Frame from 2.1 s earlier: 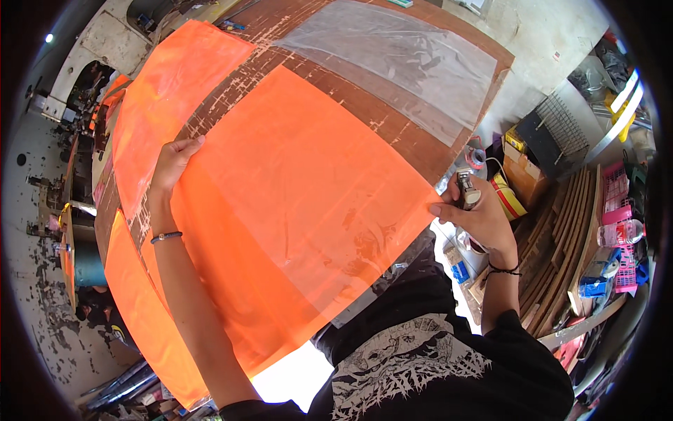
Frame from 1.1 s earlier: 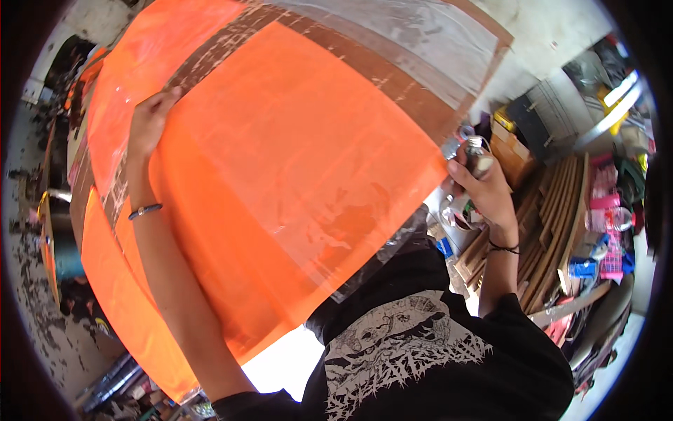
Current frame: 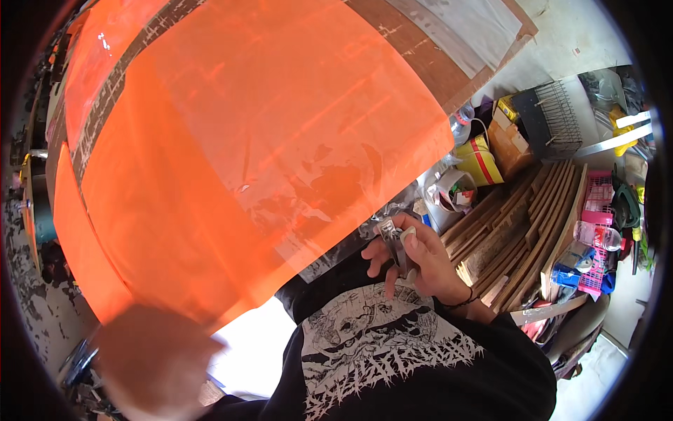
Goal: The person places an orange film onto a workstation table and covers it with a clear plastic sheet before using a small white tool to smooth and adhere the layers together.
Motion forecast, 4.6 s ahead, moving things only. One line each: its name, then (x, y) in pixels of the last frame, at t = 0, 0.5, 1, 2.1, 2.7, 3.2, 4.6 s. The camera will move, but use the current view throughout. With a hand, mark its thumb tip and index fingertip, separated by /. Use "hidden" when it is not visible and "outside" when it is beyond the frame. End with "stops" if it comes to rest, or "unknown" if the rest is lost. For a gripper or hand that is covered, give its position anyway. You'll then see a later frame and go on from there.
orange film sheet: (237, 153) (237, 153) (238, 176) (237, 190) (235, 196) stops
clear plastic sheet: (294, 116) (294, 116) (295, 143) (298, 150) stops
left hand: (218, 330)/(192, 298) (367, 276)/(360, 226) (367, 252)/(362, 224) (375, 232)/(375, 223) stops
right hand: (411, 230)/(381, 230) (420, 234)/(386, 229) (413, 237)/(383, 227) (389, 215)/(372, 202) (393, 211)/(377, 196) (391, 209)/(376, 197) (389, 209)/(375, 202)

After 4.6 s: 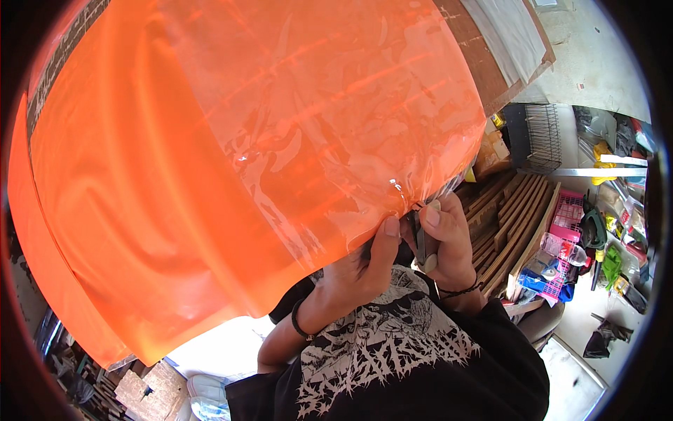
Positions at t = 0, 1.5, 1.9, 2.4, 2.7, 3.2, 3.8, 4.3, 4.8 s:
orange film sheet: (223, 163) (213, 99) (202, 111) (238, 130) (255, 107) (170, 78) (184, 82) (184, 122) (188, 136)
clear plastic sheet: (326, 116) (315, 74) (315, 84) (387, 87) (424, 103) (282, 154) (258, 162) (236, 183) (238, 193)
small metal and white stapler: (421, 234) (514, 145) (488, 63) (525, 43) (549, 84) (452, 199) (480, 172) (459, 179) (384, 250)
left hand: (392, 222)/(400, 211) (341, 249)/(355, 250) (336, 276)/(345, 276) (223, 324)/(221, 278) (117, 326)/(111, 272) unknown
right hand: (426, 204)/(400, 192) (485, 136)/(498, 124) (456, 69)/(466, 60) (484, 34)/(498, 19) (517, 65)/(530, 59) (423, 179)/(442, 170) (446, 157)/(460, 144) (441, 164)/(443, 158) (394, 229)/(364, 226)

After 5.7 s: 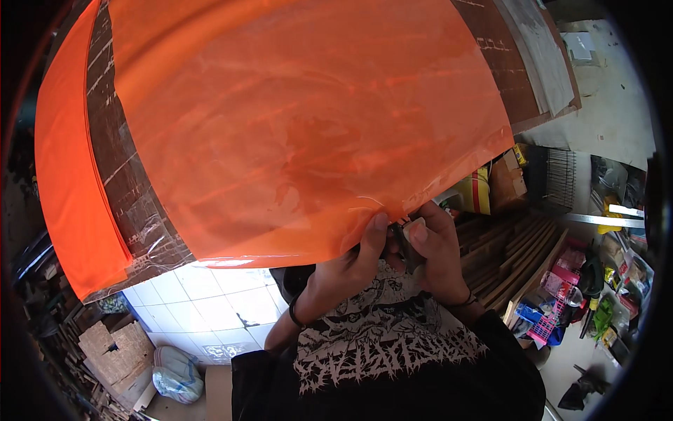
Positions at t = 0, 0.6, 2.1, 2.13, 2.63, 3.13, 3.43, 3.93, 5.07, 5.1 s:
orange film sheet: (300, 79) (291, 84) (256, 55) (262, 44) (352, 18) (314, 36) (290, 45) (300, 65) (290, 113) (290, 114)
clear plastic sheet: (316, 132) (310, 134) (294, 128) (295, 119) (273, 82) (229, 98) (220, 93) (239, 104) (250, 142) (251, 144)
small metal and white stapler: (408, 244) (408, 243) (507, 99) (516, 99) (440, 246) (408, 223) (411, 207) (382, 247) (349, 266) (349, 266)
left hand: (379, 215)/(393, 206) (384, 214)/(396, 212) (162, 255)/(149, 216) (147, 236)/(138, 193) (139, 165)/(146, 127) (198, 242)/(124, 213) (242, 260)/(195, 248) (262, 248)/(293, 239) (310, 235)/(320, 225) (310, 236)/(320, 225)
right hand: (409, 220)/(392, 209) (406, 218)/(391, 201) (479, 96)/(495, 79) (486, 94)/(503, 79) (403, 238)/(432, 216) (372, 233)/(380, 208) (375, 215)/(384, 193) (400, 230)/(362, 223) (341, 246)/(326, 226) (340, 245)/(326, 226)

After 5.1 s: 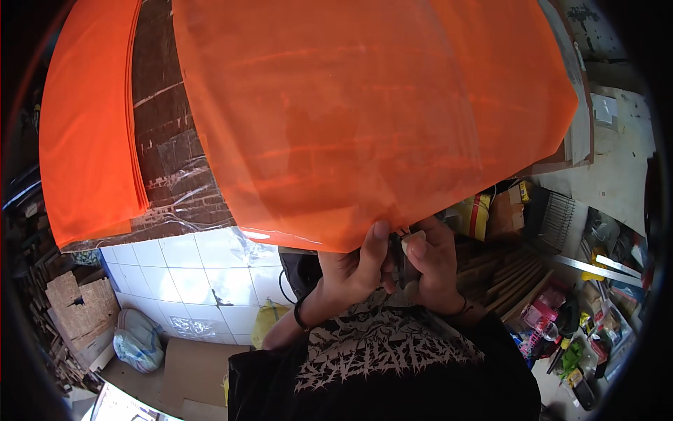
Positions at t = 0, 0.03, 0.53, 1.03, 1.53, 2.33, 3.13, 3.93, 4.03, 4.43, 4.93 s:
orange film sheet: (384, 95) (385, 95) (387, 93) (385, 96) (394, 64) (352, 60) (372, 43) stops
clear plastic sheet: (326, 111) (327, 112) (334, 114) (332, 110) (308, 67) (225, 61) (224, 23) stops
clear plastic sheet: (580, 105) (580, 105) (580, 105) (580, 105) (580, 105) (580, 105) (563, 68) (559, 72) (561, 71) (563, 73) (623, 124)
small metal and white stapler: (407, 258) (407, 258) (407, 259) (407, 258) (556, 192) (593, 155) (573, 71) (566, 57) (564, 57) (576, 64) (614, 93)
left hand: (377, 221)/(384, 212) (378, 221)/(384, 212) (384, 225)/(389, 210) (371, 226)/(388, 212) (322, 244)/(345, 241) (95, 190)/(100, 158) (420, 163)/(407, 60) (574, 99)/(582, 76) (567, 86)/(577, 72) (559, 77)/(564, 61) (558, 78)/(557, 67)
right hand: (406, 236)/(387, 215) (406, 236)/(387, 215) (410, 235)/(391, 216) (410, 230)/(392, 212) (553, 175)/(548, 161) (584, 134)/(584, 139) (555, 62)/(570, 64) (558, 51)/(554, 50) (556, 52)/(553, 51) (567, 59)/(567, 61) unknown

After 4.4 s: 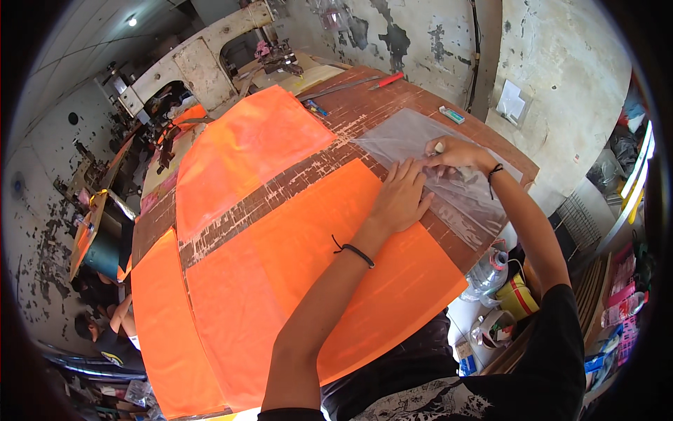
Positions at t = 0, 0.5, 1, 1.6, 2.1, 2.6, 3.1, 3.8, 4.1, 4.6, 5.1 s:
clear plastic sheet: (442, 166) (505, 119) (417, 207) (346, 229) (364, 258) (362, 260) (373, 262) (374, 259) (382, 265) (378, 269) (380, 257)
small metal and white stapler: (437, 148) (448, 153) (474, 166) (414, 177) (394, 202) (399, 194) (416, 202) (498, 272) (479, 296) (481, 304) (485, 293)
left hand: (430, 190)/(423, 171) (431, 191)/(427, 179) (297, 142)/(380, 166) (257, 197)/(323, 205) (295, 207)/(269, 211) (326, 180)/(319, 173) (338, 189)/(324, 172) (344, 187)/(325, 178) (343, 184)/(324, 174) (344, 183)/(325, 170) (343, 176)/(324, 165)
right hand: (429, 159)/(432, 156) outside/(527, 2) (454, 142)/(460, 145) (391, 178)/(392, 177) (379, 217)/(355, 192) (384, 206)/(379, 193) (400, 208)/(403, 202) (479, 264)/(486, 258) (467, 284)/(465, 280) (460, 291)/(465, 293) (460, 280)/(462, 275)

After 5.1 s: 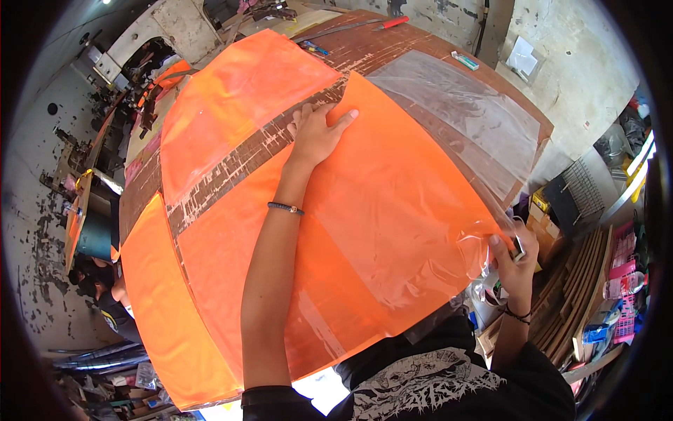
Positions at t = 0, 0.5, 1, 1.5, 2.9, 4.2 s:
small metal and white stapler: (515, 247) (505, 260) (509, 257) (508, 250) (510, 254) (514, 254)
left hand: (354, 116)/(329, 105) (347, 112)/(339, 113) (356, 111)/(346, 105) (351, 87)/(352, 90) (372, 86)/(370, 79) (358, 106)/(356, 108)
right hand: (490, 232)/(491, 227) (490, 239)/(485, 251) (492, 239)/(487, 251) (489, 239)/(485, 244) (487, 251)/(487, 251) (492, 241)/(491, 250)

